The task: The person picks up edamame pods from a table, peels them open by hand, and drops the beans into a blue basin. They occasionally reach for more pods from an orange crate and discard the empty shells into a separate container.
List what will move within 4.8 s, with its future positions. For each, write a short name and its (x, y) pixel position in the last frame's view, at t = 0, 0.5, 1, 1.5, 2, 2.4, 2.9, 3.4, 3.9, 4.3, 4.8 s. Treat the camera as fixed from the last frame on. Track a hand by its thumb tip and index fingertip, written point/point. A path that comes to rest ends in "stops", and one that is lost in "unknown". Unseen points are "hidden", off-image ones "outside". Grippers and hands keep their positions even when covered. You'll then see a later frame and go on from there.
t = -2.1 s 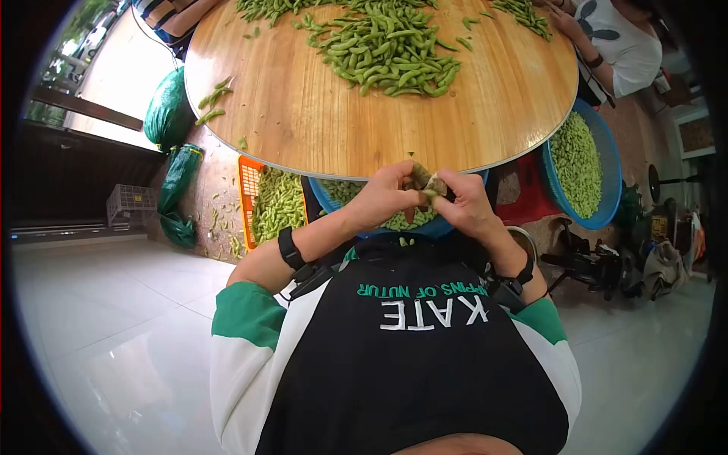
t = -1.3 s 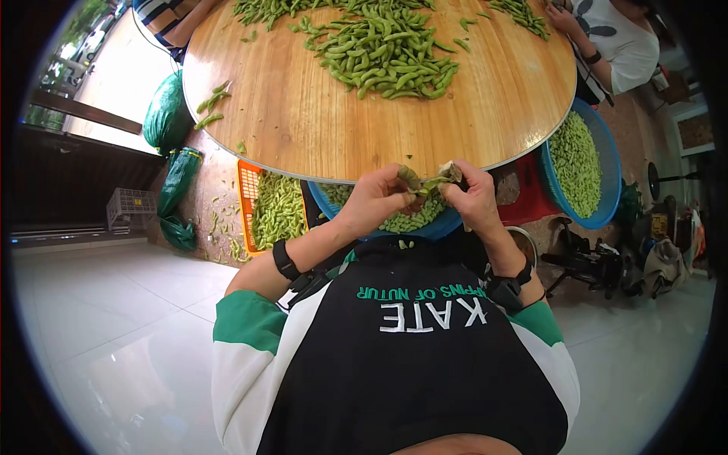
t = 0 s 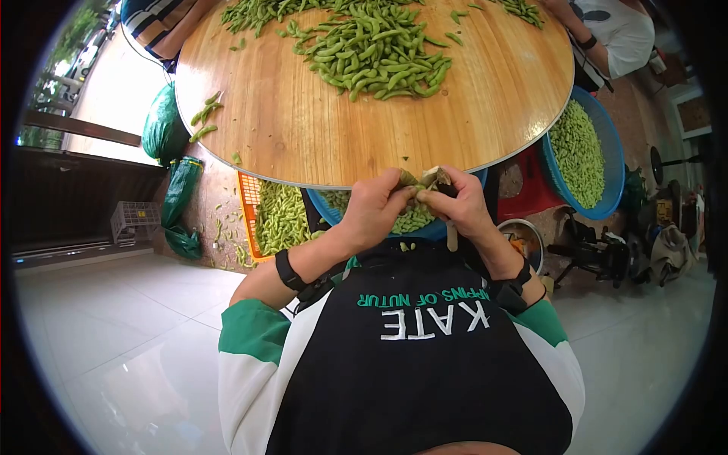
small knife with pale handle: (449, 216) (445, 218) (450, 228) (449, 217) (452, 216) (423, 212) (468, 167) (472, 175) (439, 229) (450, 194) (452, 206)
green edamame pod: (417, 190) (416, 197) (421, 216) (423, 218) (422, 195) (338, 195) hidden hidden hidden hidden hidden
green edamame pod: hidden hidden hidden hidden hidden hidden hidden hidden hidden (413, 105) (426, 137)
left hand: (411, 192)/(409, 189) (406, 191)/(409, 196) (414, 207)/(419, 212) (424, 220)/(428, 217) (425, 211)/(425, 181) (329, 212)/(337, 194) (399, 256)/(415, 254) (372, 224)/(385, 221) (400, 85)/(392, 75) (410, 111)/(411, 113) (415, 142)/(418, 143)
right hand: (424, 196)/(424, 191) (423, 202)/(422, 196) (429, 220)/(429, 212) (436, 221)/(440, 213) (429, 202)/(432, 193) (386, 203)/(383, 177) (462, 118)/(460, 119) (471, 122)/(462, 122) (436, 173)/(417, 178) (446, 142)/(430, 129) (445, 158)/(422, 138)

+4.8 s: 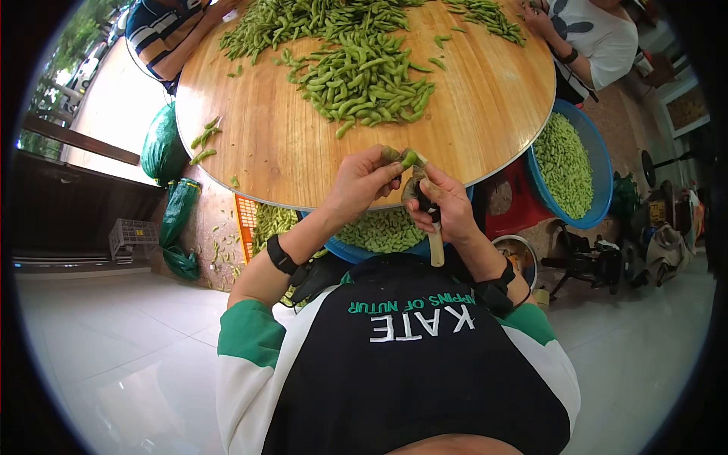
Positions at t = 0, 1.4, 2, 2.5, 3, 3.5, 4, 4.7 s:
small knife with pale handle: (433, 223) (430, 192) (418, 206) (410, 218) (422, 220) (426, 225) (421, 207) (427, 237)
green edamame pod: (408, 160) (406, 175) (369, 233) hidden hidden hidden hidden hidden
green edamame pod: (345, 129) (345, 129) (345, 129) (340, 122) (394, 170) (395, 174) (397, 188) (407, 201)
left hand: (398, 166)/(401, 167) (394, 184)/(393, 184) (346, 240)/(346, 240) (345, 131)/(339, 127) (384, 171)/(390, 174) (387, 175)/(393, 175) (393, 180)/(396, 188) (399, 211)/(403, 199)
right hand: (425, 179)/(405, 162) (410, 185)/(415, 165) (408, 209)/(408, 197) (394, 222)/(395, 210) (404, 183)/(390, 171) (410, 192)/(392, 178) (405, 207)/(396, 177) (414, 192)/(408, 196)

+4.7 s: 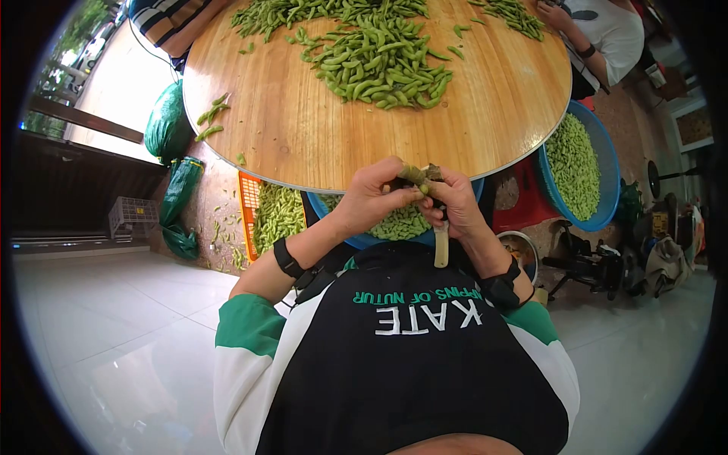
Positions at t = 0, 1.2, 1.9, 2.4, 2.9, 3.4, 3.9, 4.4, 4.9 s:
small knife with pale handle: (440, 225) (441, 229) (436, 227) (432, 221) (433, 217) (423, 206) (435, 208) (440, 218) (445, 229)
green edamame pod: (422, 188) (411, 177) (406, 180) (403, 191) (396, 194) hidden hidden hidden hidden
green edamame pod: hidden hidden hidden hidden hidden hidden (394, 122) (418, 153) (417, 170)
left hand: (414, 197)/(418, 185) (403, 184)/(406, 181) (401, 188)/(404, 186) (395, 185)/(401, 185) (387, 198)/(387, 200) (358, 98)/(354, 91) (387, 124)/(388, 127) (406, 162)/(410, 168) (400, 174)/(408, 180)
right hand: (429, 178)/(423, 182) (426, 192)/(406, 181) (419, 195)/(402, 179) (415, 208)/(402, 181) (409, 205)/(403, 194) (402, 210)/(396, 197) (428, 162)/(413, 142) (433, 173)/(413, 153) (435, 182)/(412, 173)

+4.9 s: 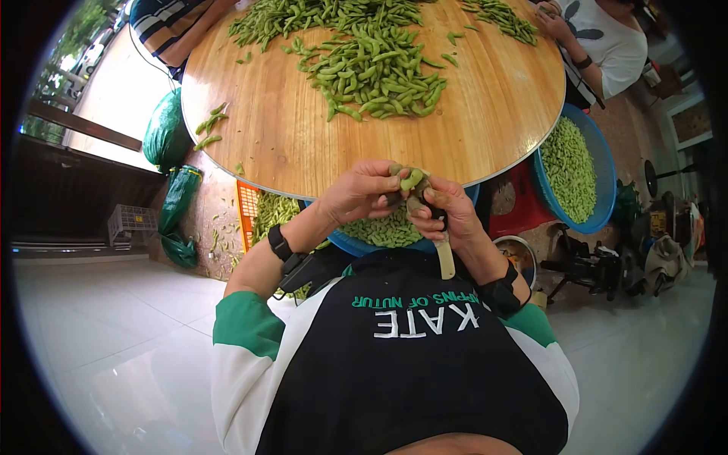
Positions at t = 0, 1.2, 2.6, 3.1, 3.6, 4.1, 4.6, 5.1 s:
small knife with pale handle: (440, 235) (419, 207) (433, 209) (431, 216) (437, 223) (433, 223) (430, 185) (414, 206)
green edamame pod: (412, 179) (404, 207) hidden hidden hidden hidden hidden hidden
green edamame pod: hidden hidden (392, 135) (406, 151) (412, 159) (411, 155) (411, 171) (399, 207)
left hand: (395, 183)/(403, 188) (389, 217)/(387, 215) (380, 144)/(381, 145) (393, 156)/(396, 159) (396, 153)/(404, 160) (400, 168)/(391, 169) (400, 186)/(395, 185) (399, 209)/(407, 211)
right hand: (430, 190)/(407, 181) (409, 204)/(411, 188) (415, 167)/(403, 161) (421, 167)/(400, 153) (431, 169)/(412, 163) (423, 166)/(405, 156) (414, 180)/(419, 157) (409, 205)/(411, 196)

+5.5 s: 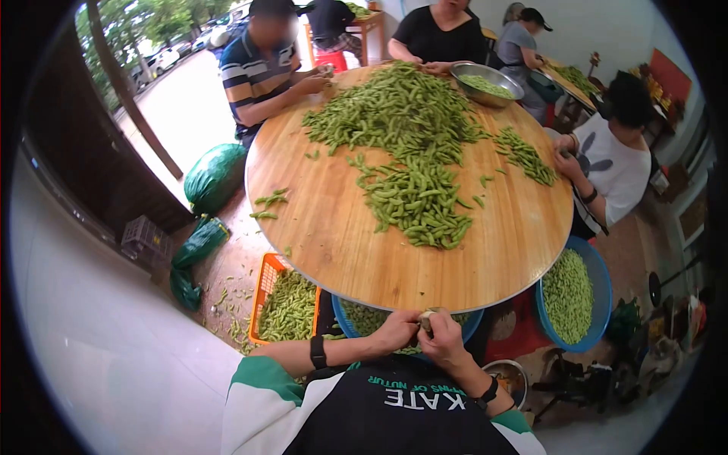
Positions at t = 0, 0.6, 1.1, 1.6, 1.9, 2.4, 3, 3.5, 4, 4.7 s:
small knife with pale handle: (428, 328) (430, 328) (439, 326) (435, 331) (437, 331) (442, 333) (444, 324) (449, 333) (441, 324) (439, 333)
green edamame pod: (406, 321) (385, 328) hidden hidden hidden hidden hidden hidden hidden hidden
green edamame pod: (380, 225) (380, 225) (379, 220) (425, 289) (426, 291) (429, 306) (380, 315) hidden hidden hidden
green edamame pod: hidden hidden hidden hidden hidden hidden hidden hidden (419, 263) (431, 289)
left hand: (420, 324)/(428, 327) (382, 330)/(379, 325) (376, 227)/(372, 223) (418, 289)/(419, 287) (419, 289)/(420, 289) (424, 301)/(426, 303) (376, 320)/(376, 316) (414, 240)/(414, 232) (413, 266)/(416, 267) (423, 288)/(428, 285)
right hand: (423, 327)/(426, 319) (419, 328)/(423, 321) (427, 326)/(427, 318) (433, 302)/(424, 284) (432, 305)/(422, 290) (435, 319)/(425, 304) (430, 323)/(431, 311) (442, 314)/(436, 304) (445, 289)/(436, 273) (439, 301)/(426, 286)

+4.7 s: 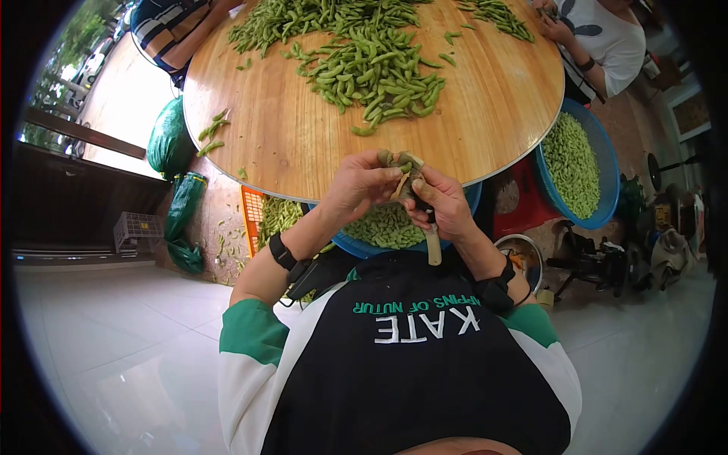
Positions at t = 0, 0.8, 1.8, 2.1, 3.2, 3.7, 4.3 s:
small knife with pale handle: (430, 223) (429, 191) (426, 226) (428, 225) (435, 229) stops
green edamame pod: (406, 168) (401, 189) (399, 189) (399, 189) hidden hidden hidden
left hand: (396, 169)/(403, 164) (397, 185)/(398, 194) (397, 206)/(393, 193) (396, 194)/(394, 196) (399, 191)/(400, 191) stops
right hand: (419, 182)/(400, 166) (413, 194)/(410, 186) (406, 183)/(408, 191) (409, 190)/(412, 197) (418, 196)/(404, 184) (413, 203)/(401, 196) (421, 200)/(404, 185)

